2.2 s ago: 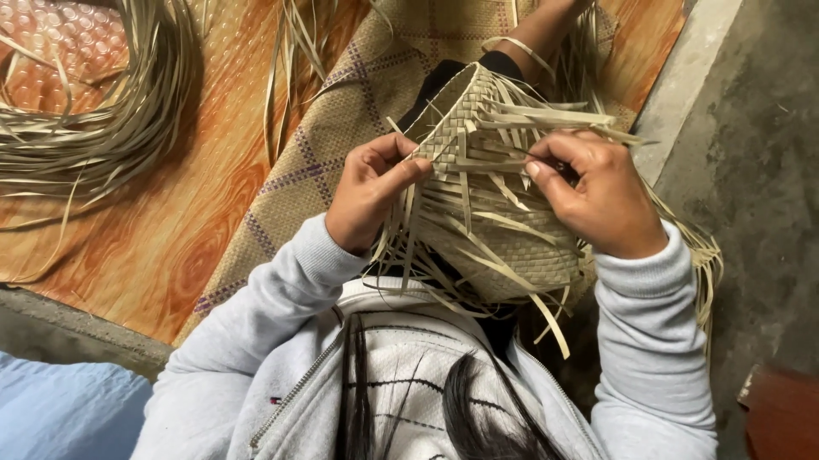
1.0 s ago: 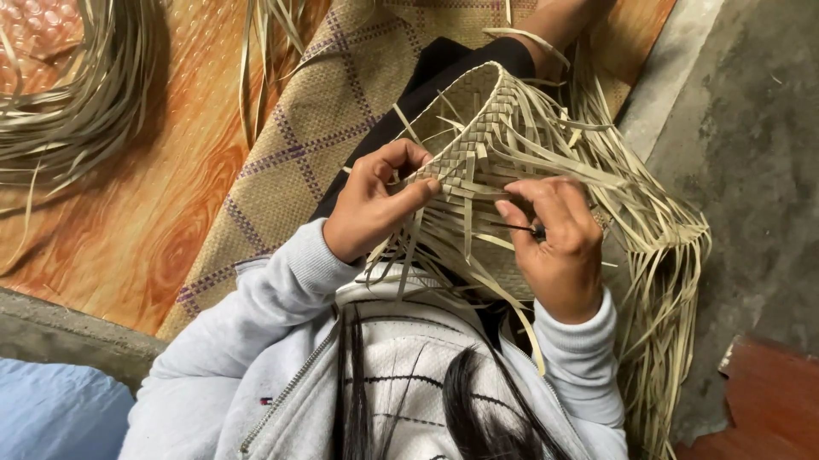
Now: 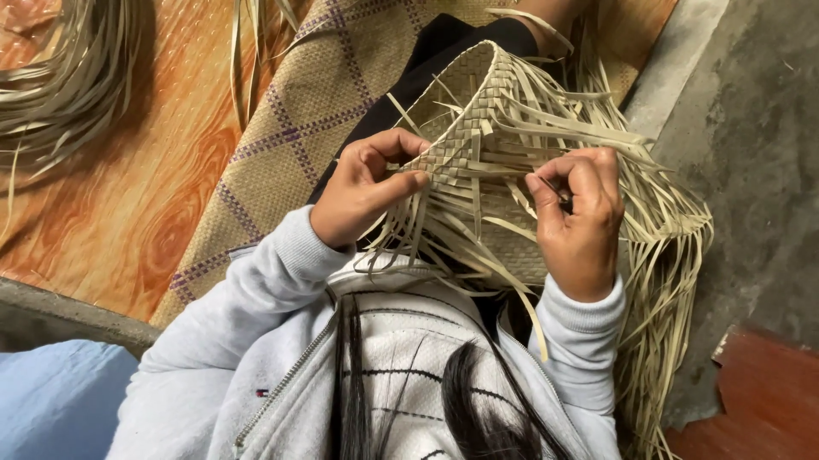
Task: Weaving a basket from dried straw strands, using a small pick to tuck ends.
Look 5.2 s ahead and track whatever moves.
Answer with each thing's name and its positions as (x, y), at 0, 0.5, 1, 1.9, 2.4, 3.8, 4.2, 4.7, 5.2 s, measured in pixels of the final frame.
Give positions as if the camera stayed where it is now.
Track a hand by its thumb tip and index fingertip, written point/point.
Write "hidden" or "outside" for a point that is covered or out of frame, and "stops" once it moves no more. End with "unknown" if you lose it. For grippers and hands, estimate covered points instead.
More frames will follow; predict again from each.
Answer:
partly woven straw basket: (493, 156) (487, 165) (506, 187) (492, 168) (496, 158) (490, 152) (483, 149) stops
small black metal pick: (554, 192) (541, 192) (598, 266) (555, 217) (537, 196) (470, 172) (470, 172) (462, 172) (461, 176)
left hand: (429, 180)/(435, 163) (423, 173)/(418, 180) (442, 204)/(451, 177) (423, 185)/(447, 151) (428, 174)/(448, 144) (432, 172)/(449, 147) (442, 191)/(442, 140) (396, 102)/(359, 39) (378, 135)/(390, 115)
right hand: (534, 169)/(541, 178) (545, 179)/(541, 180) (556, 260)/(600, 213) (523, 208)/(491, 181) (524, 185)/(492, 169) (484, 173)/(484, 175) (481, 171)/(484, 175) (474, 174)/(481, 179) (473, 177)/(476, 177)

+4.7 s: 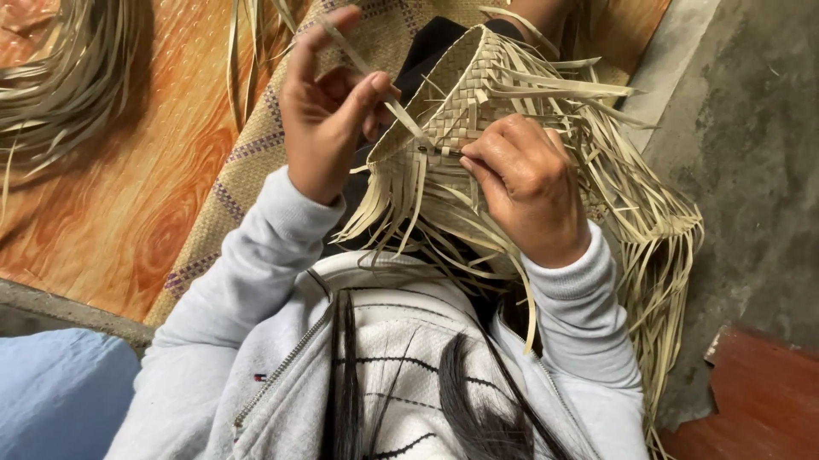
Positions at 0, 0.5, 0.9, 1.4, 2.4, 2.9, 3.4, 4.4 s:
partly woven straw basket: (473, 130) (471, 131) (467, 131) (469, 129) (456, 133) stops
small black metal pick: (453, 152) (452, 156) (446, 155) (445, 155) (437, 161) (440, 157) stops
left hand: (388, 80)/(351, 15) (370, 117)/(382, 96) (383, 131)/(395, 117) (406, 181)/(421, 158) (398, 172)/(400, 176) (401, 164)/(403, 168) (411, 166)/(405, 166) (417, 160)/(403, 148)
right hand: (465, 155)/(472, 158) (465, 157)/(467, 157) (457, 157)/(459, 157) (457, 157)/(461, 155) (443, 164)/(448, 164) (446, 159)/(449, 161) stops

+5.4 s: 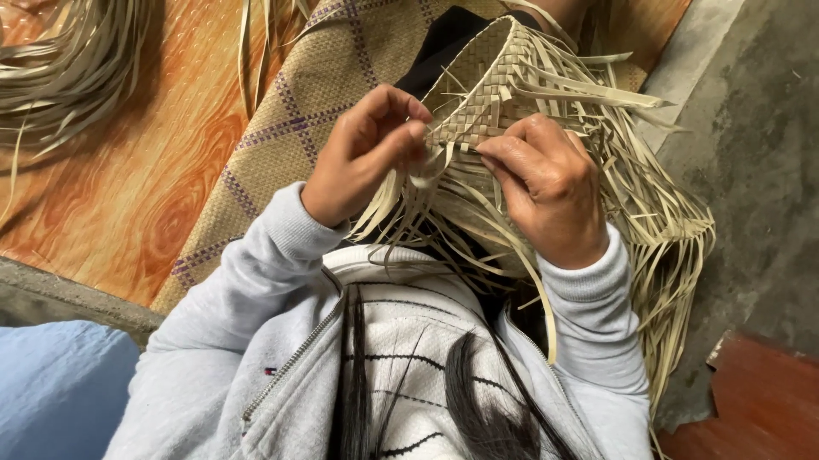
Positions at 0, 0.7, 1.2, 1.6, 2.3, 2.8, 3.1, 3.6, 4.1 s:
partly woven straw basket: (496, 125) (508, 130) (523, 138) (522, 150) (520, 152) (521, 157) (521, 151) (529, 148) (535, 161)
small black metal pick: (471, 148) (483, 154) (495, 168) (490, 185) (554, 207) (579, 211) (594, 213) (532, 204) (529, 205)
left hand: (429, 128)/(433, 116) (456, 156)/(464, 147) (464, 171)/(479, 159) (463, 184)/(469, 180) (463, 180)/(469, 182) (456, 179)/(465, 182) (463, 170)/(466, 147) (473, 179)/(453, 163) (462, 178)/(456, 168)
right hand: (486, 150)/(484, 152) (498, 159)/(494, 157) (520, 181)/(499, 168) (516, 197)/(498, 184) (529, 199)/(499, 182) (578, 215)/(558, 193) (566, 208)/(567, 175) (539, 213)/(531, 201) (538, 210)/(532, 203)

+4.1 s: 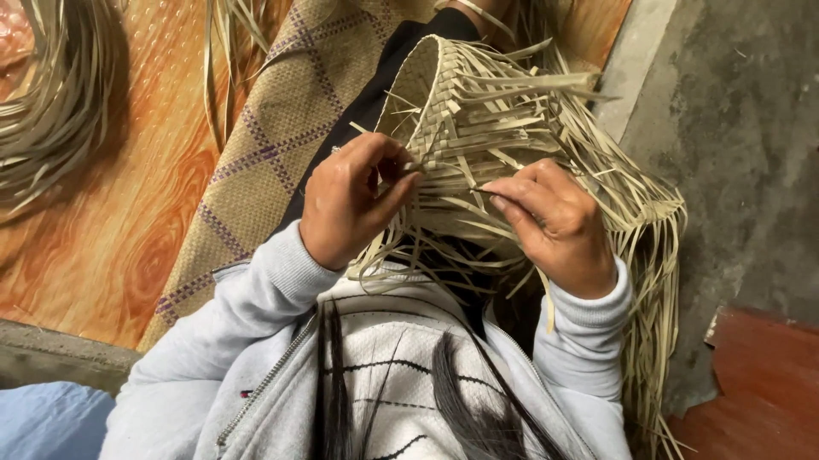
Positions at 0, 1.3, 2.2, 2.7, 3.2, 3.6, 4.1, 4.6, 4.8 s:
partly woven straw basket: (480, 147) (452, 135) (461, 125) (472, 114) (464, 137) (477, 137) (470, 123) (433, 116) (437, 113)
small black metal pick: (486, 190) (435, 158) (439, 162) (438, 142) (422, 156) (408, 167) (417, 173) (386, 168) (394, 166)
left hand: (415, 175)/(407, 166) (379, 200)/(373, 192) (391, 184)/(385, 174) (393, 153)/(385, 149) (361, 169)/(359, 165) (353, 176)/(342, 166) (310, 156)/(334, 158) (333, 165)/(320, 146) (337, 156)/(326, 130)
right hand: (496, 194)/(488, 188) (422, 175)/(429, 172) (425, 172)/(421, 166) (427, 150)/(423, 151) (404, 171)/(408, 168) (400, 178)/(406, 170) (403, 184)/(410, 181) (376, 176)/(384, 180) (381, 172)/(387, 178)

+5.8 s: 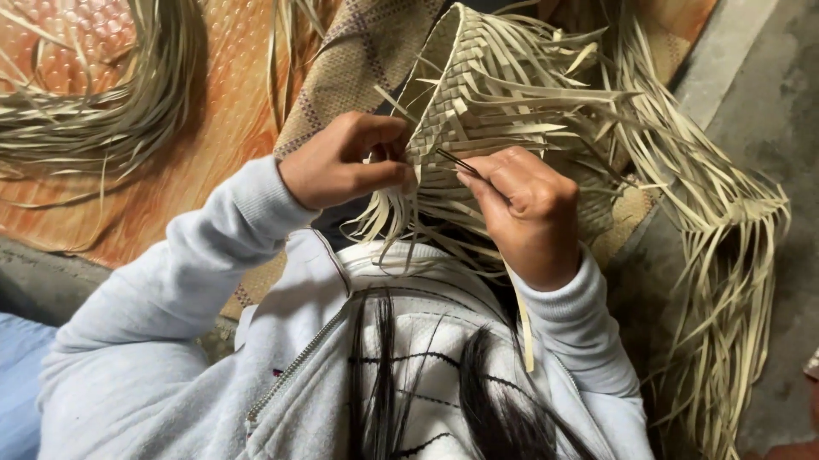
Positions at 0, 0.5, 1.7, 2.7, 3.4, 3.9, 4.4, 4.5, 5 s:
partly woven straw basket: (493, 121) (506, 128) (515, 130) (519, 130) (526, 129) (526, 129) (534, 135) (534, 134) (522, 131)
small black metal pick: (461, 165) (493, 156) (508, 159) (507, 159) (505, 162) (529, 150) (570, 178) (568, 177) (555, 173)
left hand: (415, 178)/(407, 180) (432, 182)/(428, 183) (447, 181)/(446, 186) (443, 178)/(432, 170) (444, 170)/(430, 151) (452, 167)/(430, 142) (466, 180)/(461, 165) (466, 184)/(461, 169) (463, 185)/(453, 167)
right hand: (465, 168)/(458, 174) (491, 163)/(487, 169) (499, 162)/(496, 168) (502, 161)/(499, 168) (503, 162)/(500, 168) (524, 157)/(518, 165) (556, 163)/(551, 164) (535, 174)/(545, 172) (514, 168)/(519, 170)

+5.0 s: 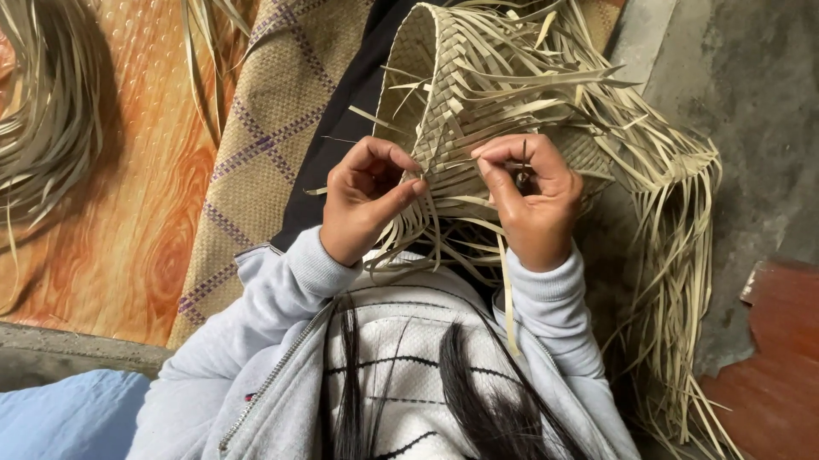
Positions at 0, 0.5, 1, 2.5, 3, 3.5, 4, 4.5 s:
partly woven straw basket: (484, 118) (488, 126) (485, 148) (455, 130) (454, 124) (464, 127) (464, 142) (452, 144)
small black metal pick: (523, 160) (479, 163) (485, 134) (438, 166) (436, 162) (463, 139) (465, 109) (458, 135)
left hand: (431, 182)/(417, 164) (425, 183)/(430, 166) (430, 188)/(417, 185) (428, 191)/(414, 195) (423, 178)/(413, 190) (417, 172)/(427, 167) (437, 160)/(415, 135) (423, 168)/(401, 153)
right hand: (481, 159)/(486, 161) (488, 158)/(487, 147) (468, 175)/(482, 178) (445, 186)/(452, 186) (445, 181)/(452, 184) (472, 163)/(473, 166) (454, 146)/(473, 155) (444, 165)/(459, 172)

